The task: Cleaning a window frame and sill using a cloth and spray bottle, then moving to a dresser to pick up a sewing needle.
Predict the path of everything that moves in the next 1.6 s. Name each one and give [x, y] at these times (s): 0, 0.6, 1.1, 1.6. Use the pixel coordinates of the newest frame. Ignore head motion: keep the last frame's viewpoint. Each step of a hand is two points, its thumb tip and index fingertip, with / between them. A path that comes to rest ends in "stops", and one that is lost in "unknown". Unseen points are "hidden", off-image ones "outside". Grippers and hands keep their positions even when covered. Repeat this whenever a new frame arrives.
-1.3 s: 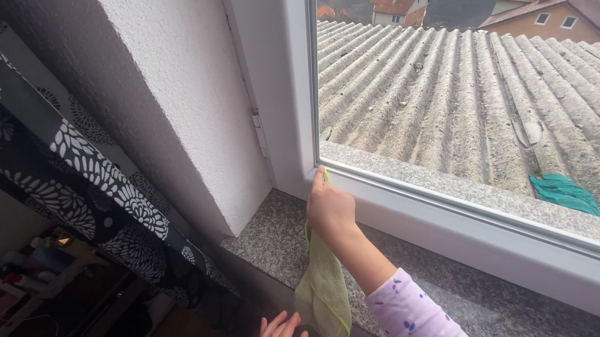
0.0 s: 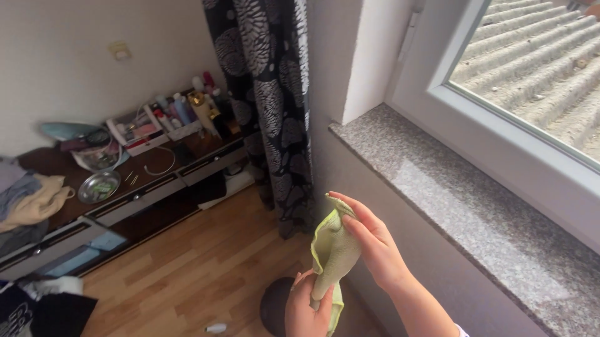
light green cleaning cloth: [334, 253] [182, 309] [107, 312] [84, 251]
left hand: [330, 285]/[325, 276] outside/[155, 336] outside/[75, 331] [67, 259]/[62, 256]
right hand: [345, 218]/[327, 197] [210, 277]/[209, 250] [151, 273]/[150, 260] [120, 204]/[118, 199]

